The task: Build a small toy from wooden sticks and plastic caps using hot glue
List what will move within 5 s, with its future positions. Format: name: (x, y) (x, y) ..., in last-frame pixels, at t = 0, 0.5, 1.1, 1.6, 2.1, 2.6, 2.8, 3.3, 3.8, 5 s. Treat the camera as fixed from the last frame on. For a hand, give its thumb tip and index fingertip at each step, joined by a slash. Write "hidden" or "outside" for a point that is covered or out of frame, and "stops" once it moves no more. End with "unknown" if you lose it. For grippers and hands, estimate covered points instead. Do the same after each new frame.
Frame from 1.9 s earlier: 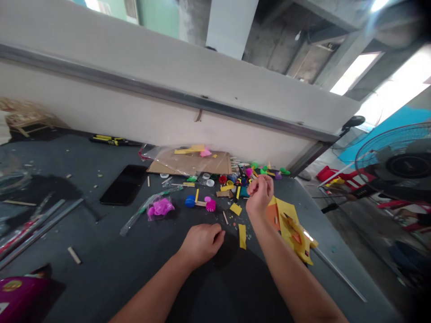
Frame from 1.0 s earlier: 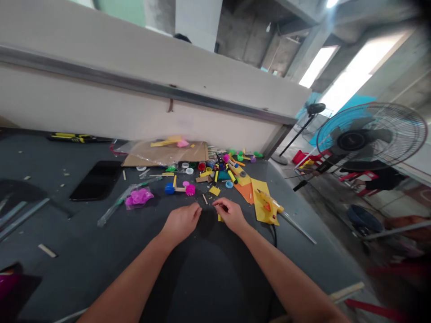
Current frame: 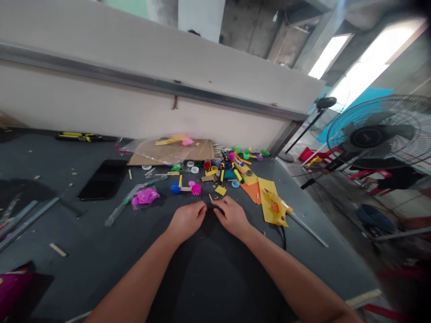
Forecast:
brown cardboard sheet: (172, 153) (172, 153) (172, 153) (172, 153) (175, 147) (175, 141) (174, 152) stops
right hand: (217, 209)/(212, 202) (217, 209)/(217, 209) (219, 211)/(213, 208) (212, 172)/(208, 168) (197, 153)/(196, 148) (199, 153)/(195, 148) (211, 160)/(207, 159) (233, 148)/(230, 149) (242, 159)/(243, 160) (226, 146)/(225, 145)

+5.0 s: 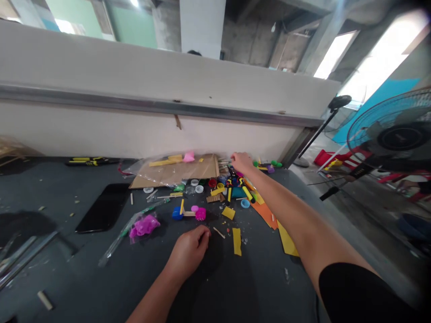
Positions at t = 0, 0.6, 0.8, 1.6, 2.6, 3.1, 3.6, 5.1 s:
long wooden chopstick: hidden hidden hidden (197, 259) (213, 247) (202, 239) (199, 237) (200, 236)
clear chopstick wrapper with green print: hidden (227, 158) (237, 159) (197, 245) (214, 239) (207, 231) (230, 232) (254, 221)
left hand: (207, 233)/(210, 240) (206, 233)/(209, 240) (206, 233)/(210, 239) (177, 248)/(190, 243) (186, 242)/(188, 241) (181, 238)/(181, 238) (187, 237)/(188, 239) (178, 233)/(183, 245)
right hand: (233, 160)/(231, 159) (232, 157)/(231, 160) (252, 157)/(251, 159) (234, 274)/(230, 284) (245, 256)/(243, 268) (219, 232)/(222, 234) (210, 240)/(205, 236) (210, 237)/(206, 232)

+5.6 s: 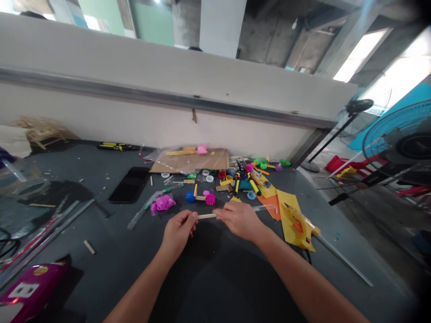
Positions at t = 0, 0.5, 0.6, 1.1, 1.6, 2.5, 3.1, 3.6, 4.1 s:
long wooden chopstick: (212, 215) (217, 210) (221, 216) (212, 210) (218, 214) (237, 213) (230, 212) (225, 206) (232, 199)
clear chopstick wrapper with green print: (261, 207) (235, 190) (231, 187) (210, 174) stops
right hand: (219, 218)/(214, 213) (247, 175)/(240, 172) (225, 169)/(218, 167) (224, 183)/(216, 176) (224, 216)/(218, 212) (229, 212)/(226, 213) (224, 211)/(223, 212) (224, 205)/(224, 206) (224, 198)/(223, 200)

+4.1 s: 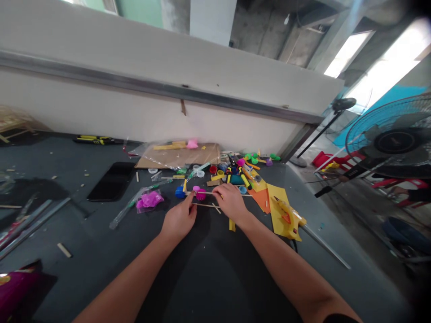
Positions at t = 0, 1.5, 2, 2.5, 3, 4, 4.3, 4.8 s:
long wooden chopstick: (222, 194) (223, 194) (222, 194) (222, 194) (222, 195) (222, 195) (221, 202) (216, 202)
left hand: (194, 206)/(194, 191) (193, 206)/(195, 192) (193, 207)/(195, 192) (193, 207)/(194, 192) (192, 207)/(194, 192) (192, 207)/(194, 197) (193, 207)/(198, 204) (197, 210)/(199, 213)
right hand: (214, 193)/(213, 195) (214, 192)/(213, 193) (214, 192)/(213, 194) (214, 193)/(212, 195) (214, 193)/(212, 195) (214, 193)/(213, 195) (216, 201)/(216, 202) (211, 209)/(211, 210)

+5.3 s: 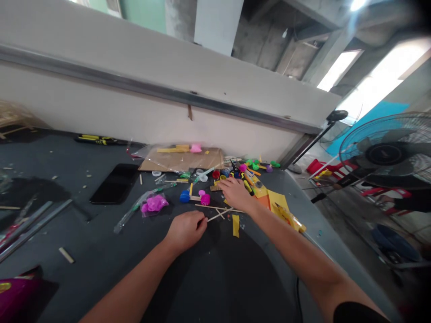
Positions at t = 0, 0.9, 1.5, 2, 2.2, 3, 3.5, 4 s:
short wooden stick: (141, 179) (141, 179) (141, 179) (141, 179) (139, 183) (177, 165) (221, 225) (220, 223)
long wooden chopstick: (219, 214) (226, 214) (227, 214) (223, 217) (223, 217) (228, 211) stops
right hand: (225, 193)/(216, 187) (185, 170)/(181, 173) (181, 175)/(172, 182) (150, 177)/(140, 179) (148, 181)/(147, 185) (177, 165)/(170, 158) (224, 221)/(224, 214) (225, 221)/(227, 218)

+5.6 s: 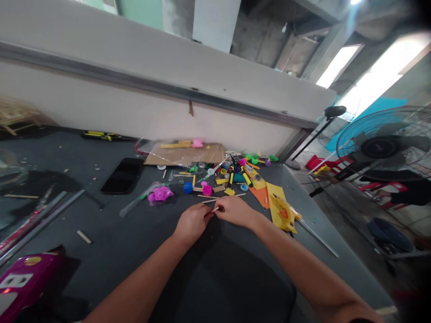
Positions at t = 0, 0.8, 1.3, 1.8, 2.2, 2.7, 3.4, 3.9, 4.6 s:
short wooden stick: hidden (212, 205) (211, 204) (216, 205) (222, 226) (225, 217) (223, 214) stops
short wooden stick: (215, 210) (211, 203) (210, 203) (213, 204) (221, 224) (224, 216) (220, 215) stops
short pale stick: (164, 173) (164, 175) (189, 190) (223, 212) (223, 214) (227, 210) (216, 209) (214, 208) (210, 198)
yellow and black pliers: (238, 172) (238, 172) (238, 172) (238, 172) (238, 172) (238, 172) (238, 172) (238, 172) (252, 191)
left hand: (212, 213)/(214, 214) (206, 208)/(208, 213) (206, 207)/(209, 212) (218, 210)/(218, 212) (228, 222)/(226, 227) (226, 219)/(225, 223) (210, 212)/(210, 220) (208, 208)/(204, 220) (206, 202)/(208, 211)
right hand: (218, 212)/(216, 212) (172, 172)/(166, 176) (165, 162)/(161, 163) (226, 207)/(226, 206) (225, 216)/(224, 214) (228, 211)/(228, 213) (227, 209)/(225, 202) (254, 174)/(253, 174) (248, 193)/(242, 187)

